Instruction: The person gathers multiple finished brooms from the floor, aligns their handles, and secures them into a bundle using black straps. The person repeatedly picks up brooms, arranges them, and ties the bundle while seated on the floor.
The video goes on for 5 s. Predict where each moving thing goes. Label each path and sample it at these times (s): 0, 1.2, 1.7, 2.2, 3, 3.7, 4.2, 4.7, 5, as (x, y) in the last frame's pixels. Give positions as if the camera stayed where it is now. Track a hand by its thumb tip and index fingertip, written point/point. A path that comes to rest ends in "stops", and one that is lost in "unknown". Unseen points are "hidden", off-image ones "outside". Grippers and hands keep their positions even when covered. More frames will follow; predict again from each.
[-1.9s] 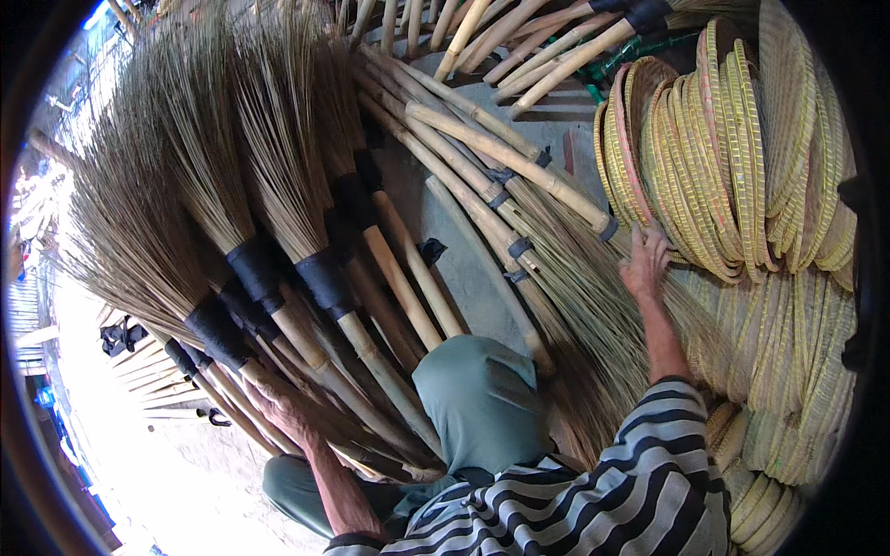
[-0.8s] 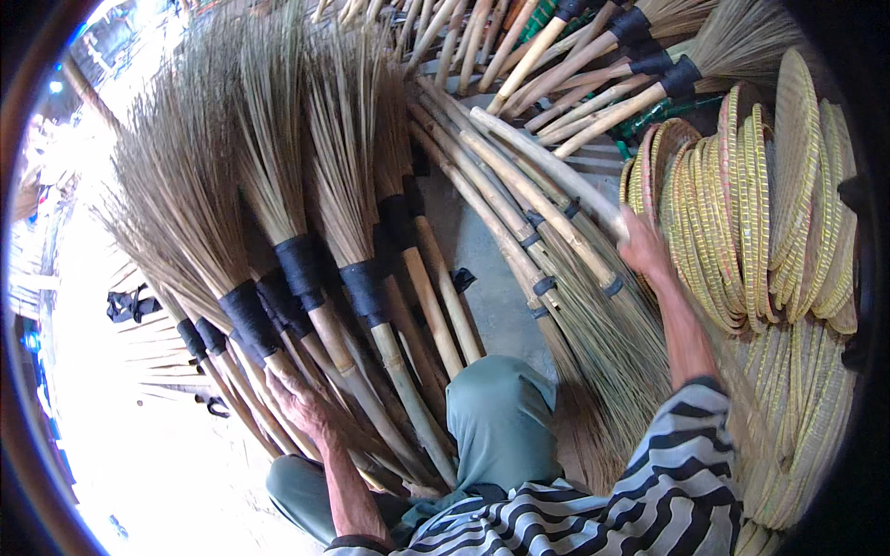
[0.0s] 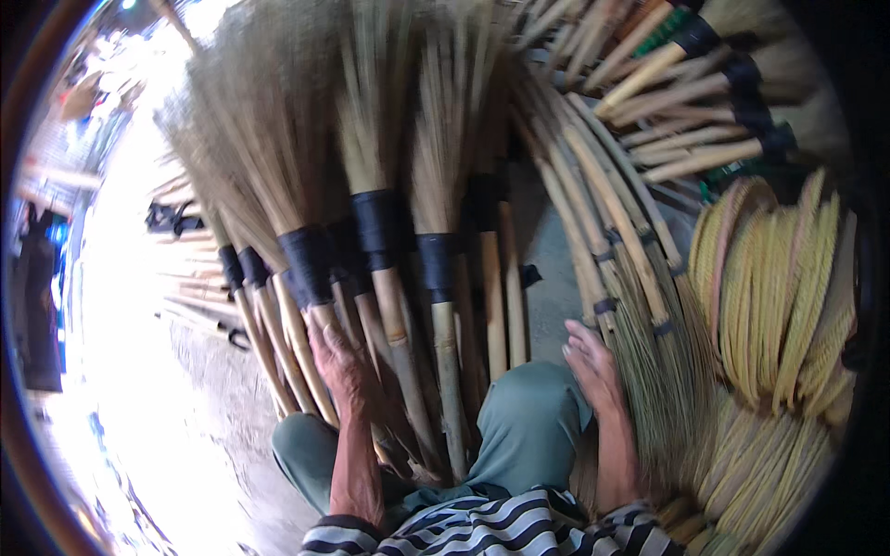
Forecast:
bundle of grass brooms with black-wrapped necks: (369, 236) (369, 236) (369, 236) (369, 236) (360, 259) (338, 210) (331, 219) stops
left hand: (328, 327)/(312, 309) (353, 308)/(324, 303) (357, 304)/(321, 290) (347, 300)/(312, 288) (319, 286)/(262, 261) (327, 244)/(273, 231) (324, 286)/(286, 266) (351, 468)/(346, 445) outside
right hand: (566, 352)/(570, 327) (442, 408)/(433, 370) (439, 414)/(430, 377) (434, 409)/(425, 373) (329, 336)/(346, 306) (315, 251)/(355, 218) (336, 280)/(365, 240) (582, 474)/(598, 447) (684, 477)/(680, 475)

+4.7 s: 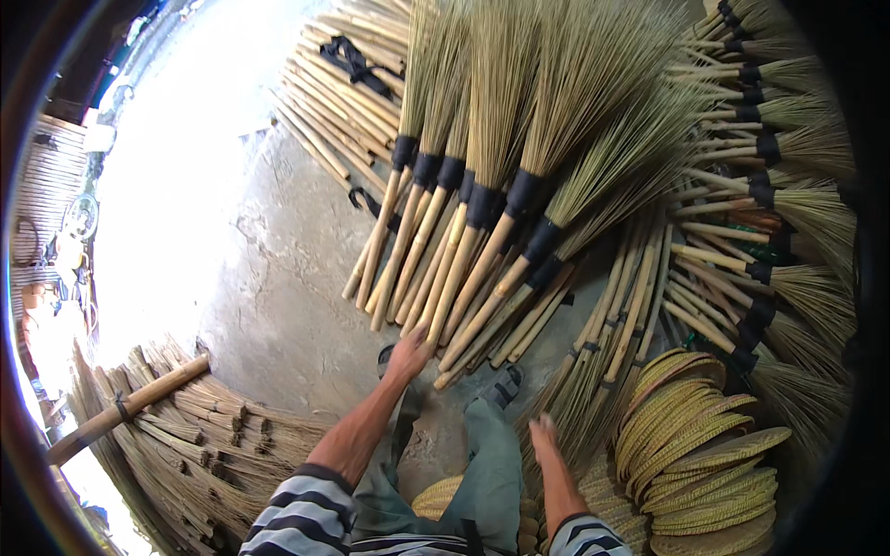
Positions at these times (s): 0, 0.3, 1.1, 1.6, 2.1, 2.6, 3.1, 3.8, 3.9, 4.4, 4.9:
black strap: hidden hidden hidden hidden hidden (566, 308) (566, 309) (556, 345) (562, 339) (561, 337) hidden
left hand: (431, 342)/(428, 326) (321, 506)/(315, 505) (372, 472)/(368, 449) (320, 490)/(328, 487) (511, 234)/(485, 191) (505, 237)/(485, 203) (504, 233)/(485, 199) (498, 229)/(481, 196) (501, 229)/(485, 195) (500, 299)/(485, 258) (311, 475)/(305, 477)
right hand: (531, 419)/(543, 413) (572, 461)/(569, 460) (600, 523)/(590, 529) (612, 516)/(604, 512) (577, 283)/(591, 279) (565, 281)/(572, 271) (538, 336)/(551, 322) (556, 365)/(554, 370) (560, 369)/(561, 369) (598, 418)/(597, 412) (583, 514)/(586, 506)

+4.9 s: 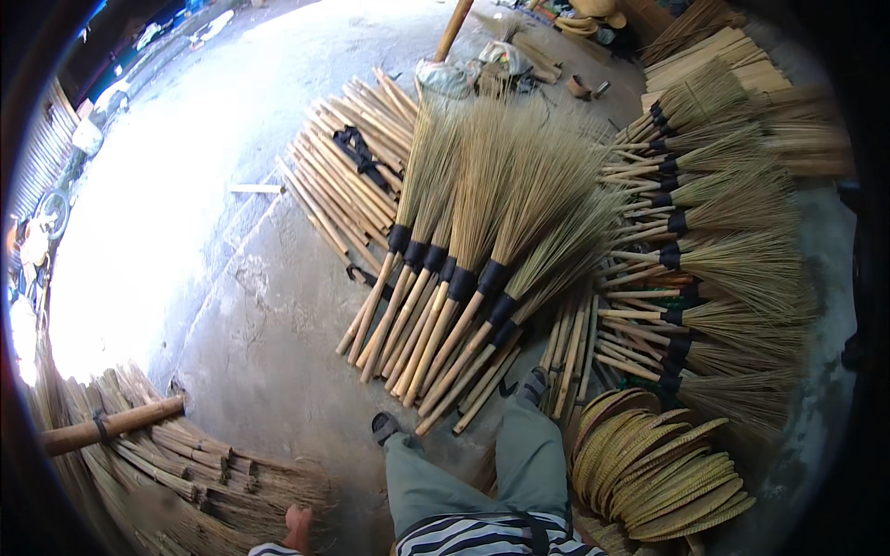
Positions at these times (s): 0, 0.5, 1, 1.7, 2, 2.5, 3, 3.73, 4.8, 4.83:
left hand: (310, 508)/(302, 512) (362, 419)/(354, 416) (552, 340)/(539, 336) (568, 318)/(573, 316) (550, 317)/(550, 317) (539, 303)/(538, 300) (543, 304)/(541, 302) (547, 339)/(548, 337) (375, 173)/(370, 162) (374, 173)/(371, 160)
right hand: (561, 511)/(561, 508) (579, 455)/(578, 452) (568, 374)/(562, 374) (535, 315)/(535, 309) (532, 310)/(533, 310) (539, 322)/(538, 326) (540, 305)/(540, 313) (578, 324)/(579, 324) (586, 326)/(597, 333) (586, 326)/(596, 333)

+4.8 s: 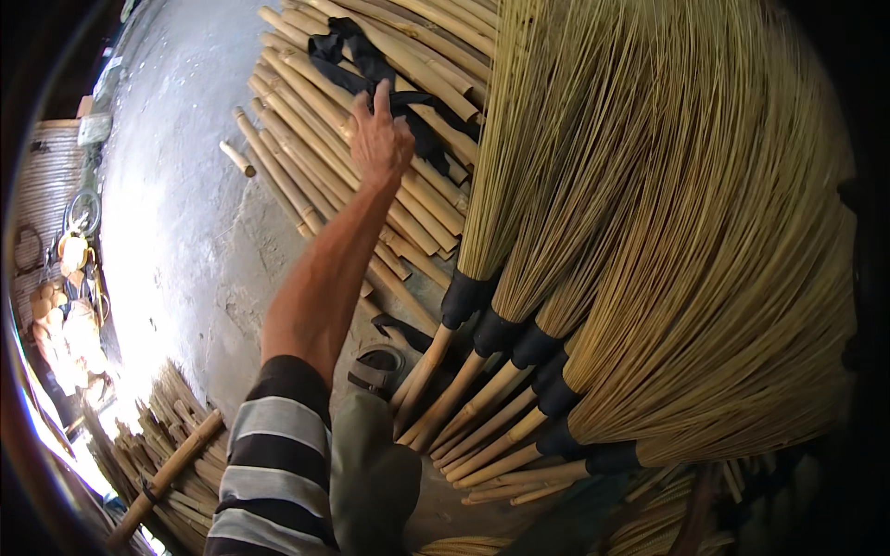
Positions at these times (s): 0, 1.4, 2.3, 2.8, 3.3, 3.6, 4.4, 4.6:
long black strap: (373, 92) hidden (719, 536) (735, 460) (720, 444) (720, 436) (682, 430) (715, 450)
bundle of grass brooms with black-wrapped necks: (584, 327) (694, 436) (637, 402) (649, 374) (618, 373) (572, 345) (577, 362) (585, 366)
right hand: (713, 467)/(718, 467) (743, 524)/(740, 526) (744, 484)/(738, 484) (749, 508)/(751, 504) (726, 456)/(720, 446) (646, 414)/(648, 402) (664, 429)/(676, 414) (696, 471)/(711, 452)

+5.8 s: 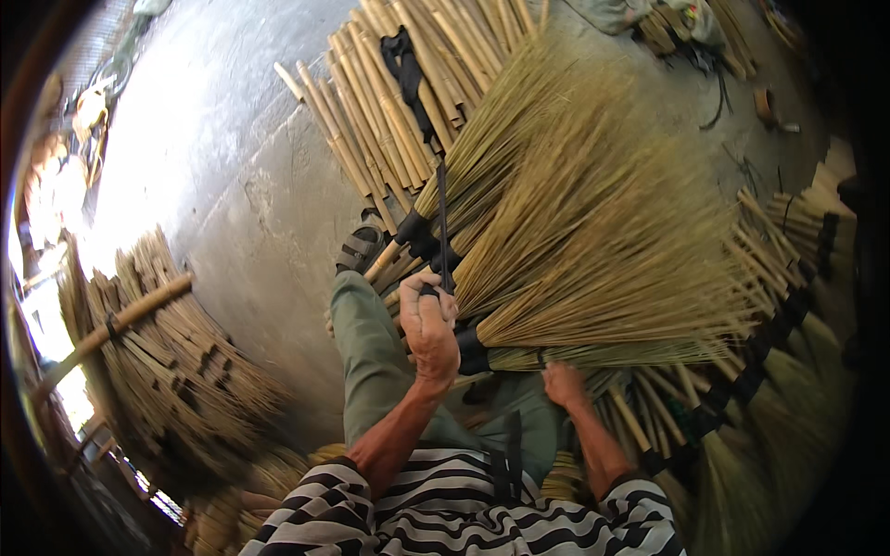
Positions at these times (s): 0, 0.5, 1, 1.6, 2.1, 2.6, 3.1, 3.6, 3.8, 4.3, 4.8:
long black strap: (444, 250) (403, 220) (434, 173) (444, 183) (435, 172) (431, 173) (432, 177) (430, 175) (434, 181) (429, 188) (425, 178)
bundle of grass brooms with black-wrapped necks: (494, 285) (479, 263) stops
left hand: (432, 295)/(436, 281) (341, 250)/(339, 238) (420, 204)/(440, 214) (452, 173)/(455, 177) (436, 185)/(434, 183) (431, 184)/(427, 185) (425, 183)/(420, 185) (420, 182)/(422, 182) (421, 183)/(424, 185) (427, 195)/(433, 198) (419, 185)/(415, 178)
right hand: (541, 372)/(545, 367) (430, 220)/(417, 209) (444, 185)/(446, 189) (452, 192)/(449, 196) (429, 165)/(428, 166) (441, 172)/(443, 171) (433, 180)/(436, 182) (430, 181)/(436, 186) (427, 187)/(431, 185) (427, 183)/(425, 174) (427, 173)/(426, 164)

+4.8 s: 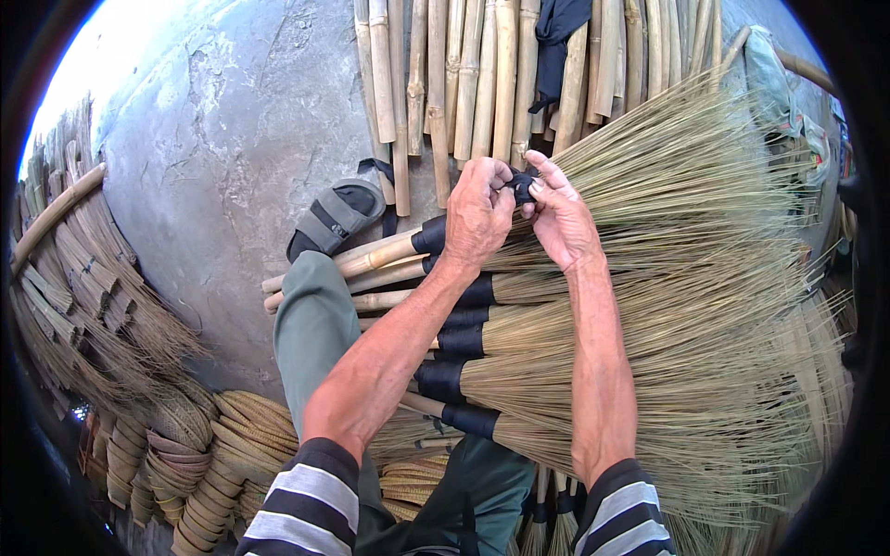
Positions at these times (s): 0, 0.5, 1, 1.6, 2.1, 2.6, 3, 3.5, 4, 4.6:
long black strap: (521, 186) (507, 181) (503, 184) (503, 185) (497, 193) (491, 199) (496, 194) (493, 194) (475, 199) (473, 204)
left hand: (505, 193)/(505, 179) (497, 197)/(494, 188) (492, 193)/(489, 186) (491, 196)/(487, 194) (490, 202)/(492, 206) (475, 195)/(477, 202) (476, 190)/(465, 208) (476, 186)/(471, 206) (461, 186)/(458, 210) (455, 184)/(452, 206)
right hand: (530, 183)/(527, 157) (517, 184)/(515, 156) (508, 187)/(508, 164) (507, 193)/(505, 172) (509, 196)/(498, 179) (496, 209)/(489, 185) (500, 203)/(493, 183) (495, 205)/(489, 182) (484, 210)/(476, 186) (480, 212)/(478, 191)

